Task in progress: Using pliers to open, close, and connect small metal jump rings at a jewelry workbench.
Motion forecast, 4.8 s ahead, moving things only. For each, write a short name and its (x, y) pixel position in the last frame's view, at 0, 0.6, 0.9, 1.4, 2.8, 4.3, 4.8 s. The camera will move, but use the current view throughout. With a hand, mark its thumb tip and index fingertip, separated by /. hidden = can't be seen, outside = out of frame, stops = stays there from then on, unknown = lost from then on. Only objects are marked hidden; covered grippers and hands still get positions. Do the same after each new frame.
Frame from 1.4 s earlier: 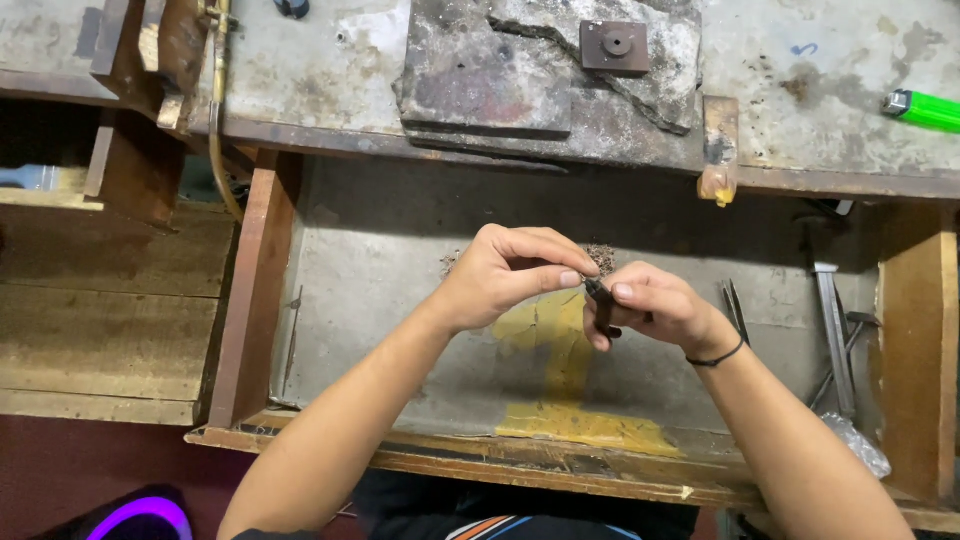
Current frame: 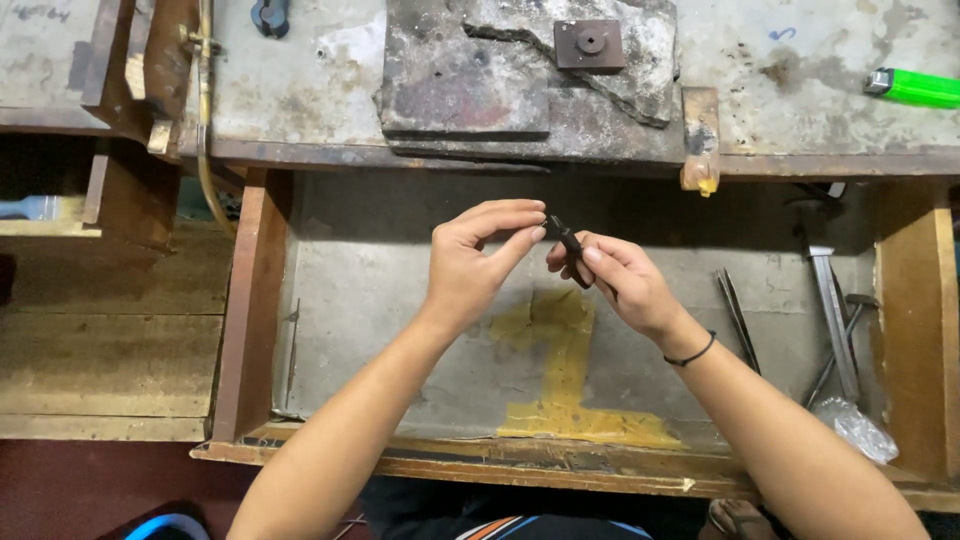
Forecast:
small dark pliers with brown handles: (571, 247) (570, 253) (571, 257) (586, 240) (591, 232) (589, 249) (586, 250)
left hand: (540, 230)/(542, 215) (542, 231)/(546, 218) (542, 233)/(546, 220) (525, 227)/(521, 199) (461, 279)/(464, 271) (465, 285)/(476, 283) (478, 288)/(486, 285)
right hand: (588, 252)/(590, 289) (578, 250)/(590, 289) (579, 250)/(592, 291) (585, 236)/(607, 270) (594, 252)/(615, 251) (585, 259)/(609, 266) (584, 258)/(609, 266)

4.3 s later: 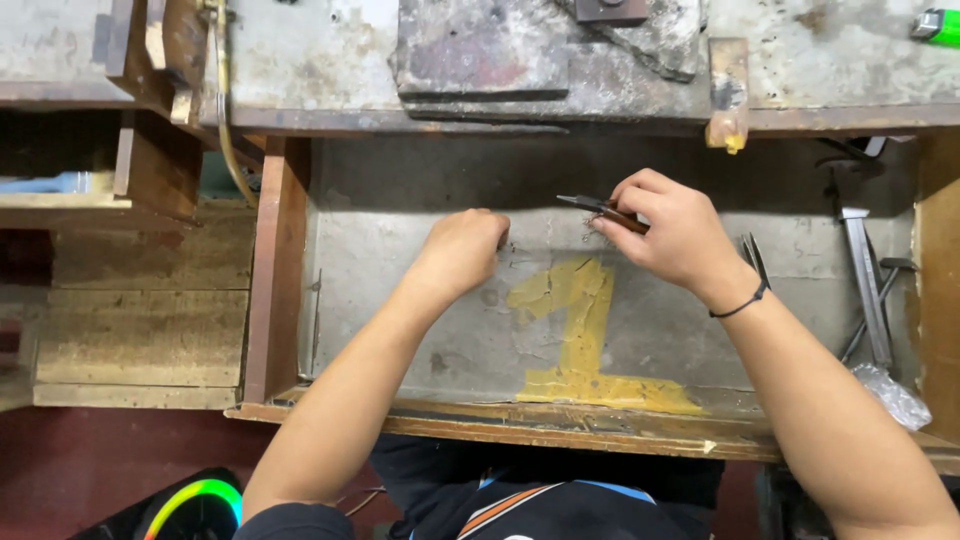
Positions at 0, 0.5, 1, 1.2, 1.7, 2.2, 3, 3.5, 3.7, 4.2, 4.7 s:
left hand: (482, 251)/(494, 250) (495, 254)/(504, 250) (501, 249)/(508, 246) (497, 246)/(504, 243) (492, 251)/(497, 251) (499, 248)/(503, 251) (508, 251)/(508, 251) (498, 242)/(503, 240) (492, 241)/(499, 237) (488, 263)/(497, 259) (462, 252)/(473, 249)
right hand: (604, 221)/(629, 228) (603, 221)/(629, 228) (601, 221)/(630, 228) (600, 223)/(627, 229) (602, 224)/(628, 230) (597, 230)/(621, 234) stops

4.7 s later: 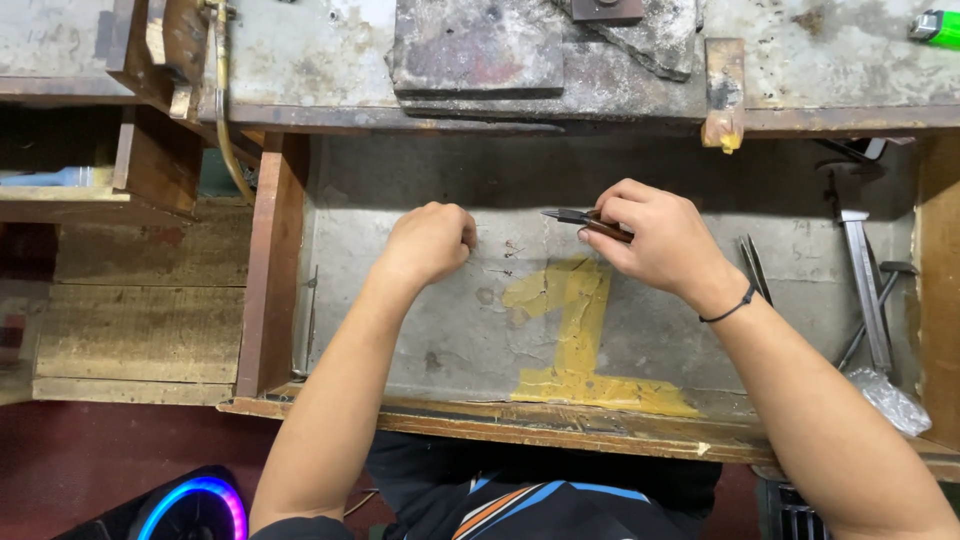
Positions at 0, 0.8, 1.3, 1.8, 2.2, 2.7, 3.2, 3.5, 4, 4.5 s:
left hand: (457, 249)/(467, 247) (446, 231)/(455, 227) (450, 230)/(455, 223) (477, 221)/(483, 218) (501, 269)/(503, 267) (505, 252)/(509, 249) (508, 249)/(507, 247) (524, 251)/(520, 250) (522, 256)/(515, 252) (509, 245)/(504, 245)

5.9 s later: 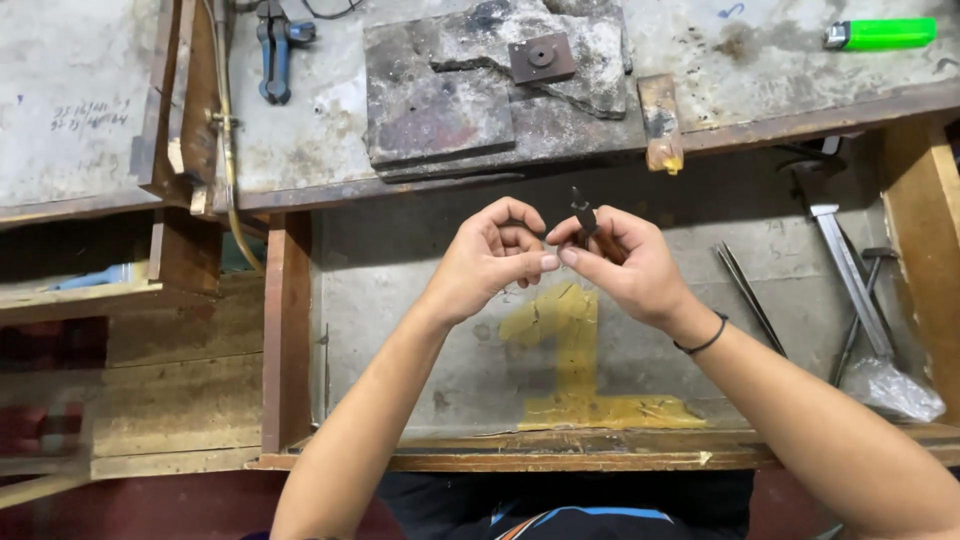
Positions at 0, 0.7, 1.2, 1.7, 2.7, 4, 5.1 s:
small dark pliers with brown handles: (591, 226) (592, 221) (592, 216) (569, 236) (568, 232) stops
short thin metal wire piece: (549, 249) (554, 257) (559, 255) (533, 220) stops
left hand: (553, 264)/(543, 227) (545, 254)/(539, 235) (553, 262)/(554, 246) (532, 234)/(530, 223) (530, 229)/(527, 219) (527, 236)/(524, 225) (529, 234)/(530, 212)
right hand: (569, 256)/(602, 267) (563, 240)/(582, 251) (568, 235)/(593, 248) (566, 235)/(588, 263) (566, 233)/(587, 257) stops

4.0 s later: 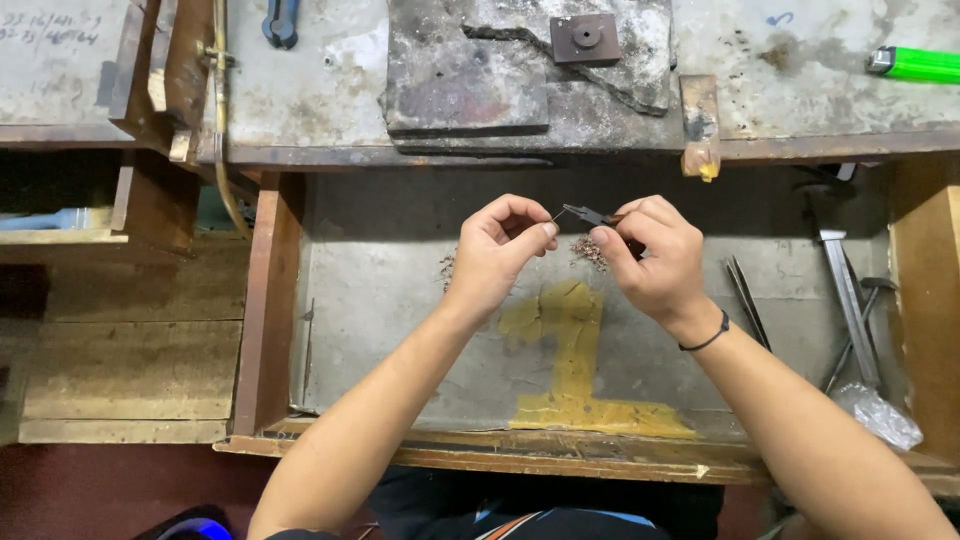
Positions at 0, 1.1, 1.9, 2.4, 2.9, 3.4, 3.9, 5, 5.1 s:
small dark pliers with brown handles: (603, 222) (601, 225) (600, 225) (607, 223) (615, 203) (612, 205) (587, 220) stops
short thin metal wire piece: (557, 216) (564, 212) (562, 214) (569, 211) (568, 243) (576, 240) stops
left hand: (551, 229)/(548, 218) (556, 228)/(559, 204) (561, 235)/(557, 210) (572, 243)/(565, 208) (565, 249)/(566, 198) (571, 251)/(565, 230) (569, 238)/(570, 212) stops
right hand: (597, 221)/(618, 254) (597, 226)/(611, 253) (597, 224)/(616, 248) (603, 224)/(623, 245) (592, 229)/(601, 229) (591, 228)/(594, 234) (576, 242)/(576, 254) stops

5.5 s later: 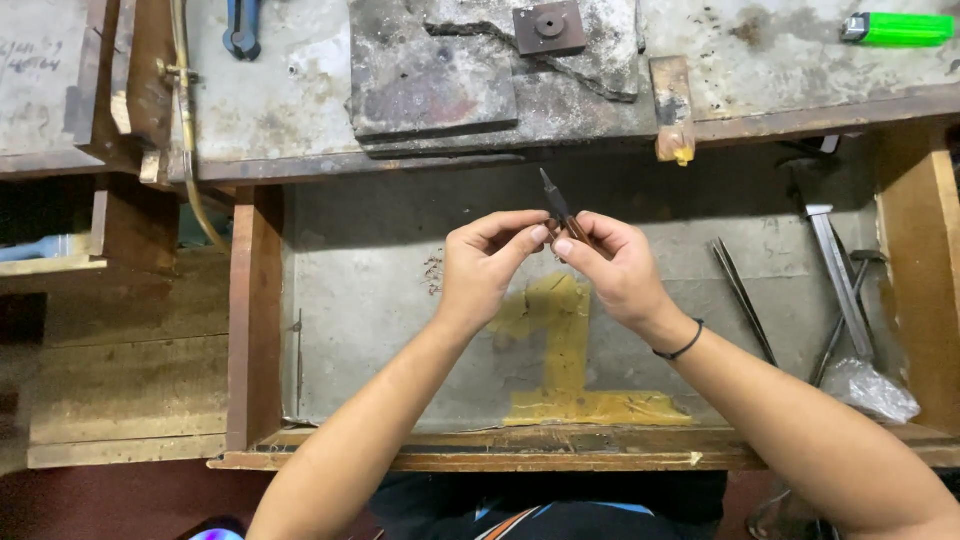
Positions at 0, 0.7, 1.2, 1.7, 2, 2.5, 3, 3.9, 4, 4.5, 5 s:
small dark pliers with brown handles: (566, 214) (572, 224) (566, 227) (567, 229) (569, 230) (568, 224) (550, 242) (561, 258) (561, 255) (558, 234) (564, 236)
short thin metal wire piece: (550, 226) (538, 219) (537, 212) (539, 212) (539, 210) (534, 206) (531, 211) (539, 210) (538, 210) (531, 205) (538, 213)
left hand: (548, 230)/(546, 211) (542, 224)/(534, 206) (538, 219)/(532, 203) (537, 219)/(533, 203) (537, 221)/(530, 187) (529, 218)/(526, 198) (519, 210)/(521, 194) (527, 220)/(533, 202) (529, 219)/(533, 201) (520, 215)/(519, 197) (535, 220)/(529, 201)
right hand: (556, 240)/(560, 251) (576, 231)/(577, 260) (565, 237)/(576, 258) (567, 237)/(573, 263) (570, 235)/(572, 265) (564, 227)/(576, 253) (567, 242)/(565, 282) (573, 240)/(584, 287) (576, 239)/(590, 283) (569, 236)/(576, 281) (570, 240)/(574, 278)

